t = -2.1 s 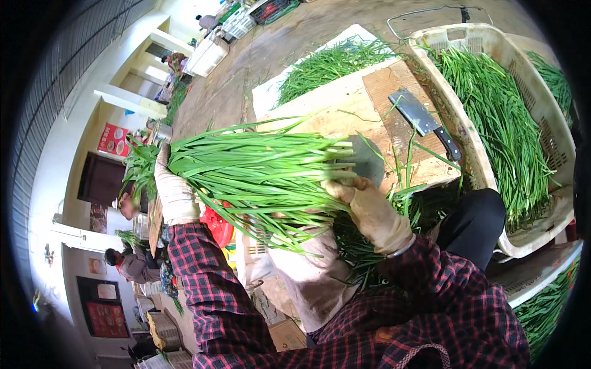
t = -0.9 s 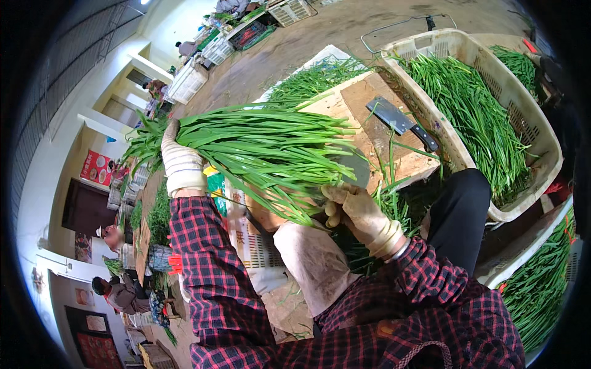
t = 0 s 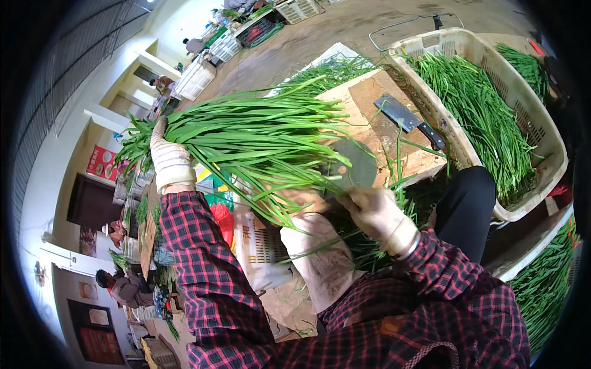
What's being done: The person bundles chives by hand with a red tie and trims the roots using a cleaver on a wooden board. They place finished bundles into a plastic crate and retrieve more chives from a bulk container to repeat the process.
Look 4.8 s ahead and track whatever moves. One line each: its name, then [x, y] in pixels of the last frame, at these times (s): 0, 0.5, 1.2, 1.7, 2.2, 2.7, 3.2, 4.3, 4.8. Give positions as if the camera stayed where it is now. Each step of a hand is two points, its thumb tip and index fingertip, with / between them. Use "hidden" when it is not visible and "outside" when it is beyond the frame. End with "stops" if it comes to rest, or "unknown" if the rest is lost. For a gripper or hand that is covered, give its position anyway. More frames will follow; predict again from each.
bunch of green chives: [238, 140] [238, 146] [245, 145] [246, 158] [246, 166] [240, 170] [239, 182] [222, 161] [292, 223]
left hand: [160, 117]/[173, 112] [155, 128]/[167, 122] [163, 120]/[178, 113] [158, 132]/[174, 127] [157, 136]/[174, 130] [157, 133]/[171, 128] [153, 136]/[164, 132] [187, 121]/[175, 99] [267, 239]/[238, 221]
right hand: [343, 198]/[353, 199] [355, 204]/[354, 182] [338, 155]/[330, 143] [370, 191]/[371, 175] [374, 187]/[372, 181] [344, 167]/[344, 164] [386, 227]/[387, 230] [330, 255]/[326, 256] [385, 198]/[347, 196]

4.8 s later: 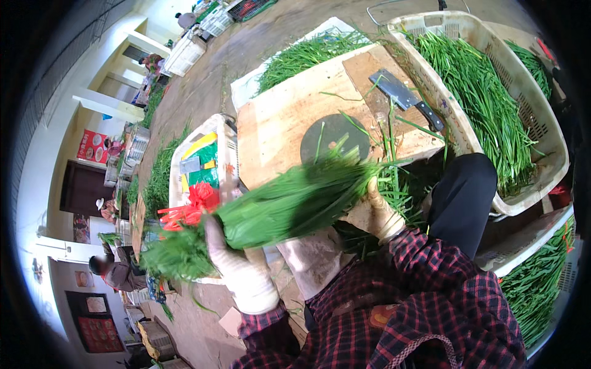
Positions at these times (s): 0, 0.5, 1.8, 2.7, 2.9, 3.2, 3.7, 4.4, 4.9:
bunch of green chives: [272, 208] [296, 255] [329, 235] [268, 268] [254, 283] [257, 281] [264, 231] [276, 112] [286, 120]
red plastic tie: hidden hidden hidden hidden hidden [208, 157] [315, 128] [309, 106] [309, 106]
left hand: [246, 225]/[215, 207] [273, 322]/[283, 309] [346, 247]/[320, 200] [263, 268]/[278, 253] [246, 290]/[266, 261] [247, 281]/[268, 264] [252, 230]/[279, 216] [288, 116]/[287, 93] [308, 126]/[300, 101]
right hand: [375, 180]/[334, 176] [342, 212]/[337, 202] [332, 220]/[328, 192] [205, 218]/[192, 203] [197, 215]/[197, 213] [216, 153]/[217, 151] [336, 161]/[338, 157] [271, 140]/[274, 126] [324, 131]/[327, 119]

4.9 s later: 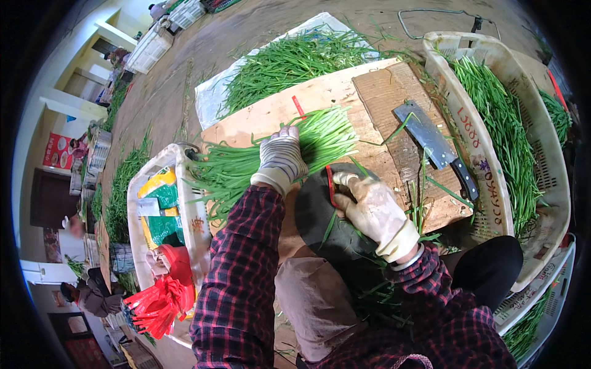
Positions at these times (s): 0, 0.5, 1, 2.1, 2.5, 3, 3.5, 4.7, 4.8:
bunch of green chives: [272, 157] [274, 150] [281, 150] [263, 148] [263, 149] [262, 162] [254, 161] [257, 169] [257, 169]
left hand: [303, 167]/[292, 130] [311, 167]/[300, 108] [303, 164]/[304, 112] [282, 153]/[277, 111] [278, 155]/[273, 117] [284, 172]/[275, 131] [294, 169]/[272, 133] [498, 219]/[495, 207] [499, 220]/[494, 211]
right hand: [336, 195]/[340, 176] [332, 174]/[346, 151] [311, 193]/[313, 179] [307, 163]/[308, 159] [292, 174]/[293, 169] [300, 187]/[294, 173] [285, 147]/[293, 126] [491, 211]/[497, 209] [498, 212]/[502, 208]

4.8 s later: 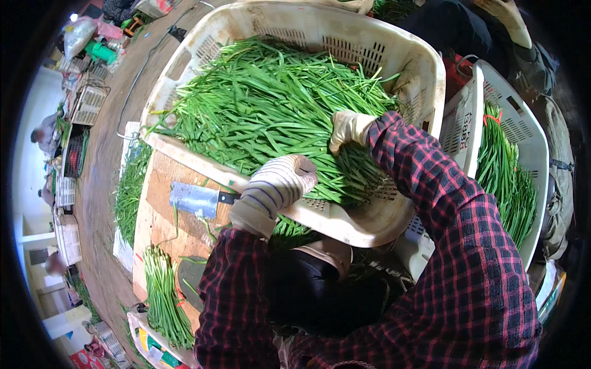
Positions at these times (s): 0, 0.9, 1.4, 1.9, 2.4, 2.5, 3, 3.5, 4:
bunch of green chives: hidden hidden hidden [299, 86] [304, 87] [301, 95] [299, 118] [290, 246] [193, 320]
left hand: [311, 183]/[306, 174] [323, 177]/[330, 165] [323, 177]/[333, 161] [321, 180]/[331, 163] [346, 124]/[349, 144] [332, 124]/[347, 143] [338, 140]/[363, 132] [301, 328]/[341, 281] [221, 343]/[221, 322]
right hand: [329, 153]/[337, 139] [351, 139]/[362, 114] [359, 135]/[363, 127] [366, 121]/[372, 106] [361, 114]/[365, 116] [351, 118]/[355, 117] [348, 194]/[356, 124] [378, 300]/[351, 257] outside

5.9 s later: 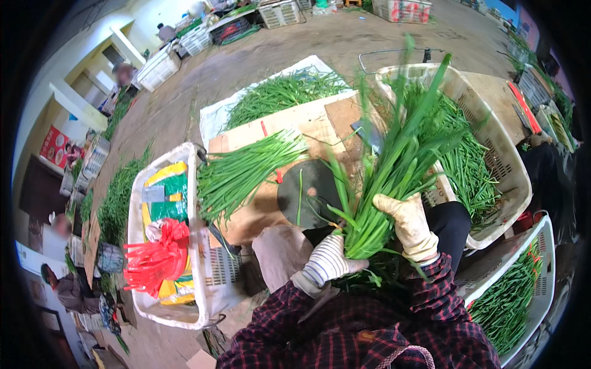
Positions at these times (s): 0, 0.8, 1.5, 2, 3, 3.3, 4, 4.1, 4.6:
bunch of green chives: [388, 175] [333, 138] [271, 133] [245, 184] [239, 194] [244, 192] [252, 187] [253, 187] [233, 213]
left hand: [365, 264]/[358, 228] [335, 177]/[347, 165] [266, 93]/[269, 94] [188, 116]/[195, 124] [166, 132]/[173, 137] [167, 133]/[177, 135] [166, 130]/[177, 127] [162, 129]/[175, 126] [129, 156]/[139, 150]
right hand: [376, 203]/[377, 182] [334, 168]/[339, 140] [333, 219]/[345, 191] [358, 266]/[366, 263] [364, 233]/[361, 245] [358, 256]/[357, 220] [334, 215]/[333, 205] [323, 211]/[317, 202] [366, 240]/[354, 242]

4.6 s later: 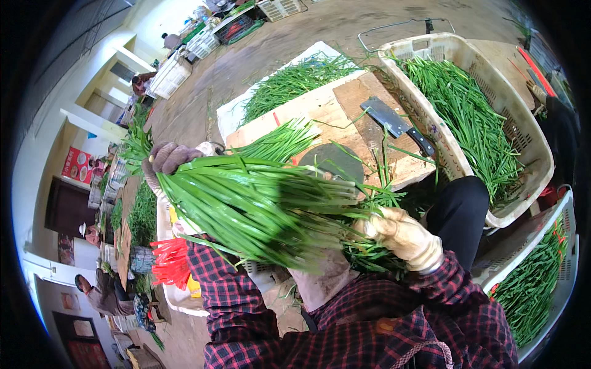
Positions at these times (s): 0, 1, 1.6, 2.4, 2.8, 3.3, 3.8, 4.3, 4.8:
bunch of green chives: [242, 201] [265, 195] [262, 175] [262, 147] [277, 136] [259, 127] [260, 129] [261, 121] [269, 107]
left hand: [143, 161]/[151, 154] [166, 129]/[180, 118] [197, 127]/[210, 131] [203, 112]/[213, 114] [209, 117]/[222, 115] [198, 117]/[213, 113] [193, 119]/[208, 113] [187, 121]/[204, 110] [183, 103]/[202, 94]
right hand: [375, 220]/[364, 222] [350, 188]/[337, 169] [398, 260]/[396, 264] [386, 194]/[381, 193] [350, 202]/[356, 179] [377, 240]/[381, 222] [369, 240]/[379, 237] [342, 169]/[353, 165] [375, 242]/[380, 218]

